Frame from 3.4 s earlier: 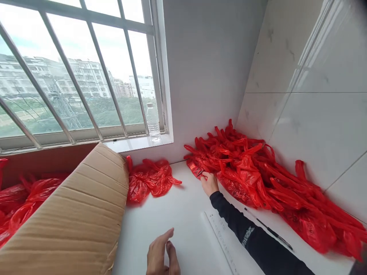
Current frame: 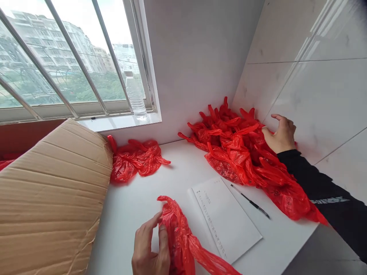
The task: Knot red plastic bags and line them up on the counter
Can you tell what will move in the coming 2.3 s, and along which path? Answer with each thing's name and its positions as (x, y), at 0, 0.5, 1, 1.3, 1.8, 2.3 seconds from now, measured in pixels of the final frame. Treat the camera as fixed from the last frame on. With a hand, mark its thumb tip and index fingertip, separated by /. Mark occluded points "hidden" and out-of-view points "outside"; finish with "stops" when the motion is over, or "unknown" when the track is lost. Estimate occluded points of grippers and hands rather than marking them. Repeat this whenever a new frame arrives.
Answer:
red plastic bag with wrapped candies: (177, 238) (183, 254) (181, 270) outside outside outside
left hand: (164, 229)/(162, 216) outside/(185, 270) outside outside outside outside
right hand: (264, 127)/(271, 115) (206, 233)/(194, 219) (203, 272)/outside outside (210, 272)/(208, 270) outside

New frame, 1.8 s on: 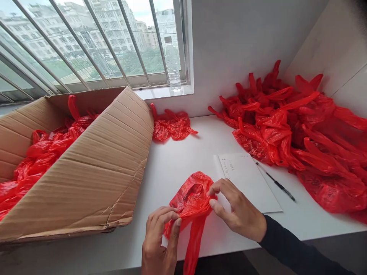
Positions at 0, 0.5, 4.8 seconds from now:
red plastic bag with wrapped candies: (193, 202) (192, 200) (190, 219)
left hand: (175, 222)/(178, 218) (190, 225)/(192, 207) (176, 208)/(172, 210)
right hand: (213, 201)/(212, 199) (206, 214)/(205, 215) (213, 218)/(207, 218)

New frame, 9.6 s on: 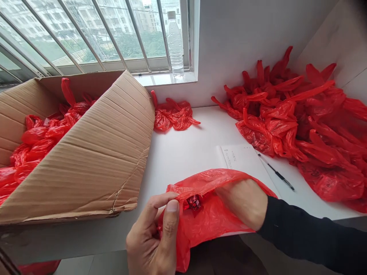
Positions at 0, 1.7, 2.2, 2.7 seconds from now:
red plastic bag with wrapped candies: (205, 209) (197, 213) (200, 214) (202, 214)

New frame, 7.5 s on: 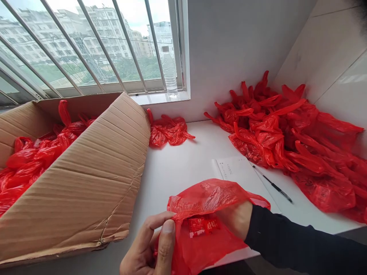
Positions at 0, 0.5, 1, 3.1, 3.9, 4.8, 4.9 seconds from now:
red plastic bag with wrapped candies: hidden (198, 220) (196, 222) (201, 214) (217, 210) (187, 234) (191, 233)

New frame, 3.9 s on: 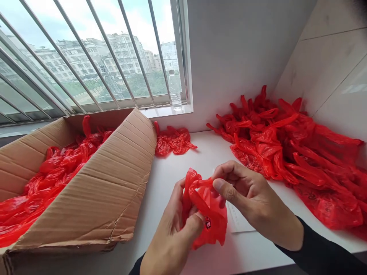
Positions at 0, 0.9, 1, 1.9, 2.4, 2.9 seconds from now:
red plastic bag with wrapped candies: (205, 212) (181, 231) (184, 231) (195, 222) stops
left hand: (210, 205)/(203, 185) (195, 203)/(191, 205) (199, 211)/(193, 210) (156, 247)/(162, 222) (191, 234)/(191, 208) (177, 222)/(182, 204)
right hand: (214, 185)/(213, 188) (197, 222)/(198, 219) (199, 206)/(191, 196) (225, 184)/(225, 195) (206, 222)/(194, 201) (208, 214)/(198, 209)

